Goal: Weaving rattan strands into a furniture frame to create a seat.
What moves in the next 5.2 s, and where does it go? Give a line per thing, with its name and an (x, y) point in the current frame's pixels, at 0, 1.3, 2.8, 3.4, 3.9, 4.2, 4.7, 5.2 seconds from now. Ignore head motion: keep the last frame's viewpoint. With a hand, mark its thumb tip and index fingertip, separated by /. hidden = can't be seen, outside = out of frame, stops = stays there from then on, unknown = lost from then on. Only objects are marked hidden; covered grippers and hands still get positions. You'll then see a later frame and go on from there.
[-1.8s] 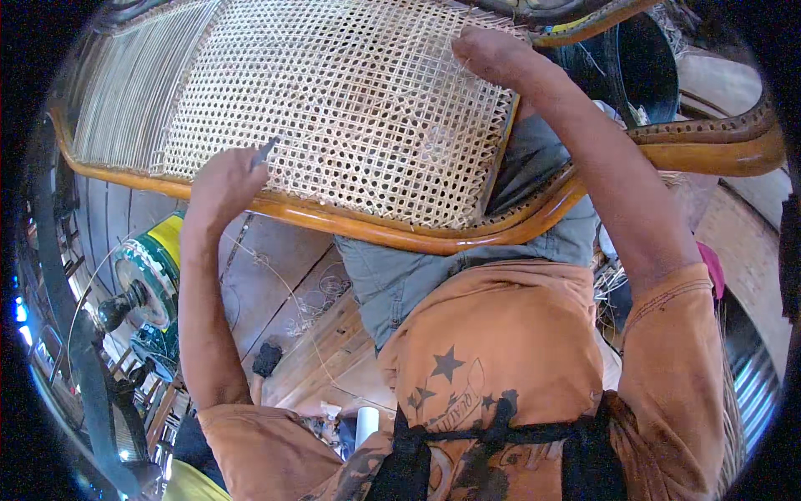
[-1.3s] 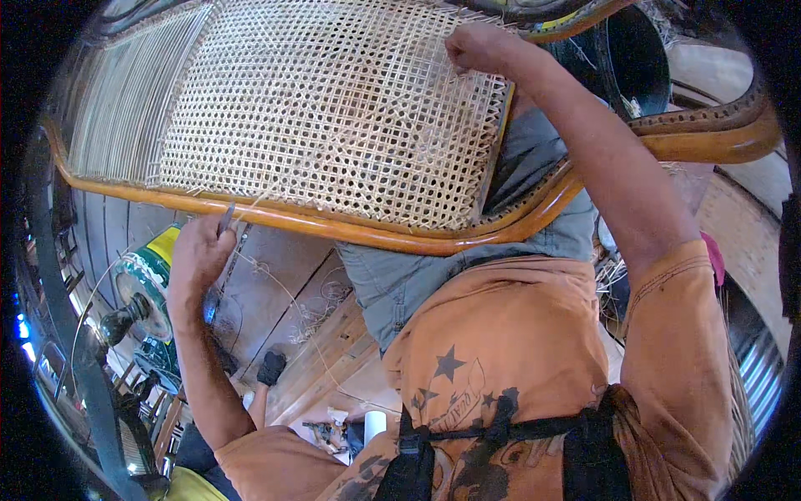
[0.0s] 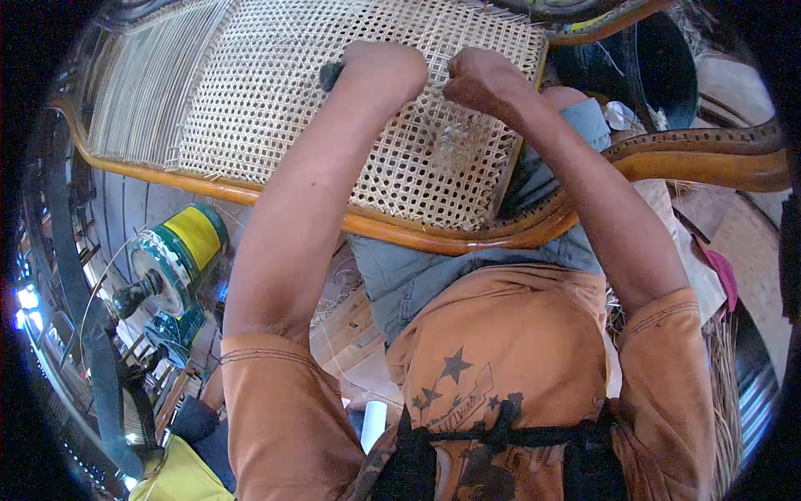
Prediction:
small knife with dark wrapped handle: (333, 76) (327, 82) (363, 84) (266, 139) (247, 168) (212, 184) (372, 101) (371, 97)
thin pale rattan strand: (438, 86) (427, 90) (417, 91) (316, 130) (282, 157) (245, 168) (398, 98) (397, 98)
left hand: (397, 87)/(395, 82) (394, 96)/(388, 89) (371, 100)/(341, 102) (262, 155)/(257, 162) (252, 178)/(244, 183) (222, 185)/(216, 191) (381, 114)/(359, 109) (382, 112)/(363, 131)
right hand: (453, 85)/(460, 79) (434, 89)/(443, 91) (448, 77)/(466, 63) (435, 74)/(434, 68) (436, 79)/(435, 74) (451, 66)/(449, 60) (430, 89)/(423, 83) (429, 75)/(425, 67)

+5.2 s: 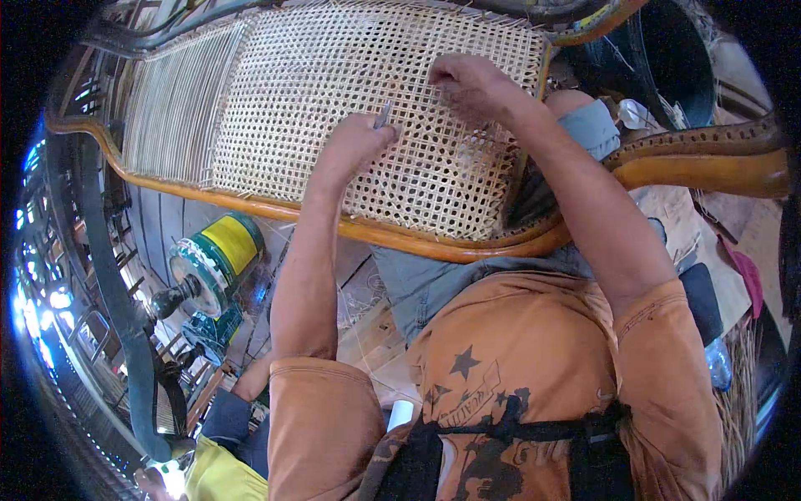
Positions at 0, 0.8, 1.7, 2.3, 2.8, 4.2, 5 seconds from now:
small knife with dark wrapped handle: (382, 116) (237, 180) (560, 264) hidden hidden (323, 198) (347, 193)
thin pale rattan strand: hidden hidden (697, 191) (647, 210) (604, 235) (417, 143) (450, 131)
left hand: (394, 130)/(378, 149) (251, 172)/(249, 180) (573, 275)/(555, 260) (624, 241)/(602, 236) (572, 268)/(553, 264) (335, 204)/(332, 206) (363, 193)/(361, 198)
right hand: (437, 89)/(432, 82) (685, 192)/(684, 188) (699, 212)/(700, 209) (607, 262)/(599, 261) (666, 129)/(660, 127) (509, 83)/(515, 83) (442, 154)/(443, 149)

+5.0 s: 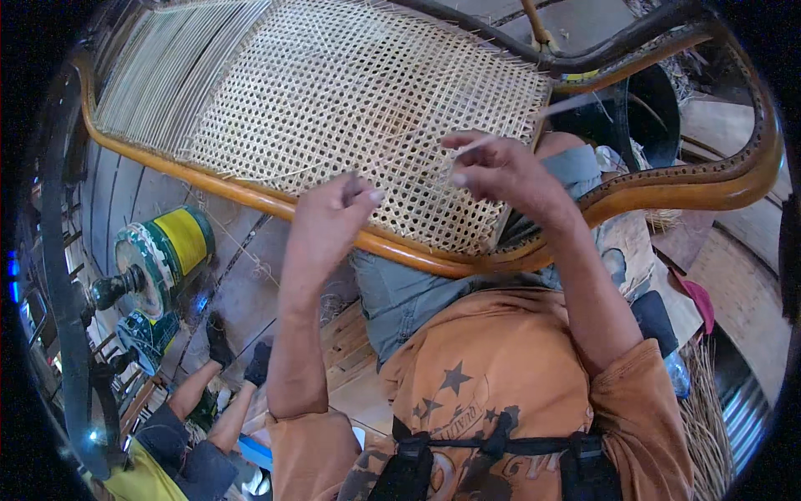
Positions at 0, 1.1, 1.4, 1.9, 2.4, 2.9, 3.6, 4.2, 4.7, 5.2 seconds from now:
small knife with dark wrapped handle: (350, 189) (306, 192) (415, 239) (590, 322) (497, 290) (494, 279) (479, 271) (564, 269) (554, 210) (535, 137)
thin pale rattan strand: (469, 147) (429, 155) (512, 278) (576, 331) hidden hidden hidden hidden hidden hidden
long pale rattan strand: hidden hidden hidden hidden hidden hidden (642, 197) (626, 235) (576, 230) (547, 143)
left hand: (370, 192)/(362, 198) (316, 198)/(309, 205) (357, 216)/(353, 227) (587, 317)/(576, 302) (507, 298)/(487, 290) (502, 286)/(478, 281) (494, 279)/(475, 280) (575, 283)/(557, 277) (381, 260)/(377, 261) (540, 140)/(532, 151)
right hand: (459, 166)/(455, 163) (535, 124)/(539, 128) (617, 244)/(616, 245) (575, 373)/(576, 376) (562, 389)/(565, 390) (616, 245)/(617, 247) (647, 214)/(649, 212) (591, 266)/(581, 263) (645, 218)/(637, 214) (552, 143)/(539, 140)

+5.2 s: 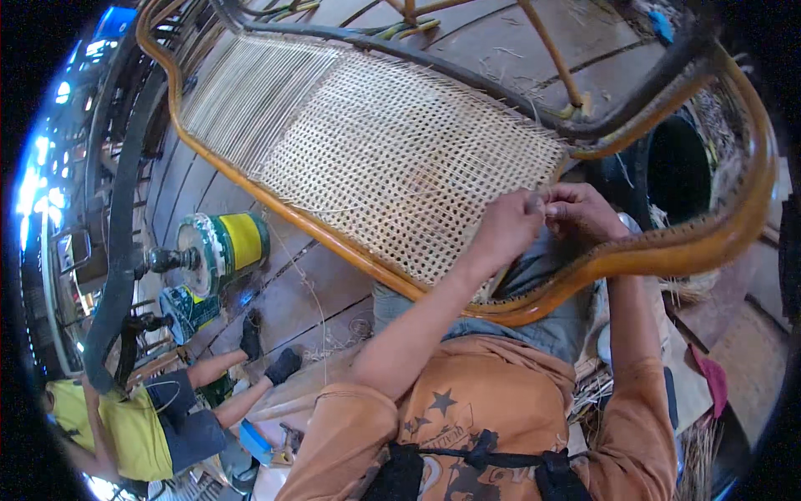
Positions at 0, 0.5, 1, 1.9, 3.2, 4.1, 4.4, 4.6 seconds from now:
small knife with dark wrapped handle: (534, 202) (336, 203) (319, 220) (322, 214) (449, 223) (468, 161) (471, 153) (459, 156)
long pale rattan strand: (546, 208) (460, 181) (452, 194) (445, 188) (526, 216) (627, 196) (627, 202) (621, 202)
left hand: (537, 204)/(532, 215) (350, 208)/(341, 210) (331, 226)/(322, 234) (327, 220)/(319, 226) (454, 229)/(440, 229) (516, 177)/(513, 178) (518, 177)/(516, 177) (513, 183)/(511, 180)
right hand: (549, 208)/(541, 204) (583, 156)/(581, 157) (566, 173)/(567, 177) (565, 166)/(566, 168) (741, 208)/(742, 207) (555, 189)/(558, 189) (554, 188)/(555, 190) (547, 191)/(554, 191)

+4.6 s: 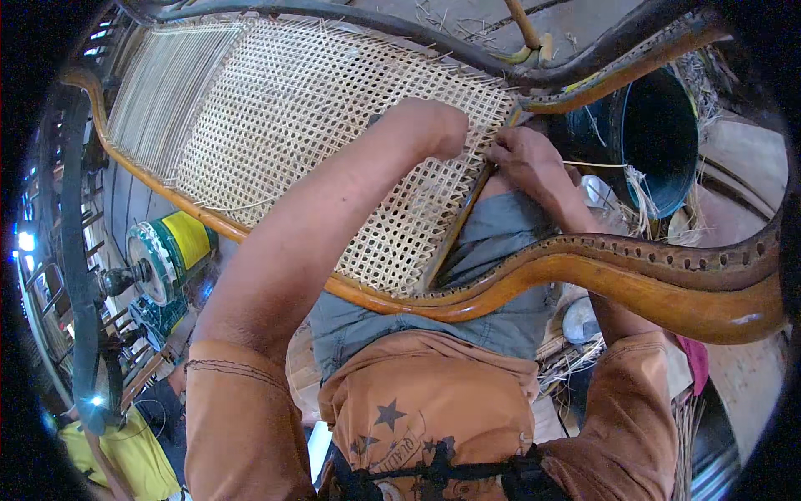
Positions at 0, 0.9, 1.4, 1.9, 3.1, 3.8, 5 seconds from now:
small knife with dark wrapped handle: (377, 121) (375, 126) (372, 135) (370, 135) (291, 194) (367, 139) (353, 137)
long pale rattan strand: (588, 164) (477, 156) (473, 153) (475, 155) (399, 169) (467, 152) (449, 141)
left hand: (445, 147)/(445, 143) (438, 142)/(438, 144) (445, 154)/(440, 150) (441, 150)/(441, 150) (370, 170)/(355, 173) (427, 151)/(423, 151) (427, 159)/(415, 148)
right hand: (491, 152)/(502, 151) (485, 160)/(492, 162) (482, 158)/(490, 159) (487, 160)/(498, 163) (481, 145)/(482, 140) (478, 159)/(484, 155) (465, 158)/(460, 145)

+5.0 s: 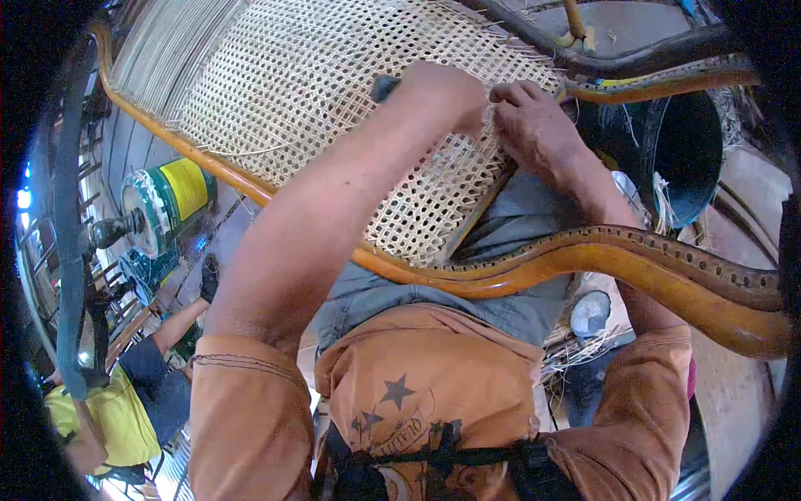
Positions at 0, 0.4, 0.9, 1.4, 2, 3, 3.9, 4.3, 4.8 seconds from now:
small knife with dark wrapped handle: (386, 89) (333, 107) (304, 112) (401, 94) (377, 117) (373, 90) (431, 110) (455, 93) (452, 115)
long pale rattan strand: (488, 110) (457, 122) (454, 115) (501, 126) (482, 126) (475, 115) (479, 122) (505, 116) (482, 135)
left hand: (464, 124)/(451, 111) (428, 123)/(414, 114) (435, 116)/(398, 115) (463, 121)/(456, 117) (456, 131)/(443, 124) (452, 124)/(436, 112) (424, 122)/(411, 125) (469, 110)/(469, 108) (445, 142)/(435, 150)
right hand: (502, 130)/(498, 116) (511, 132)/(507, 124) (473, 121)/(476, 124) (507, 132)/(507, 127) (498, 132)/(504, 128) (488, 134)/(485, 122) (539, 132)/(547, 126) (555, 125)/(564, 118) (556, 128)/(554, 125)

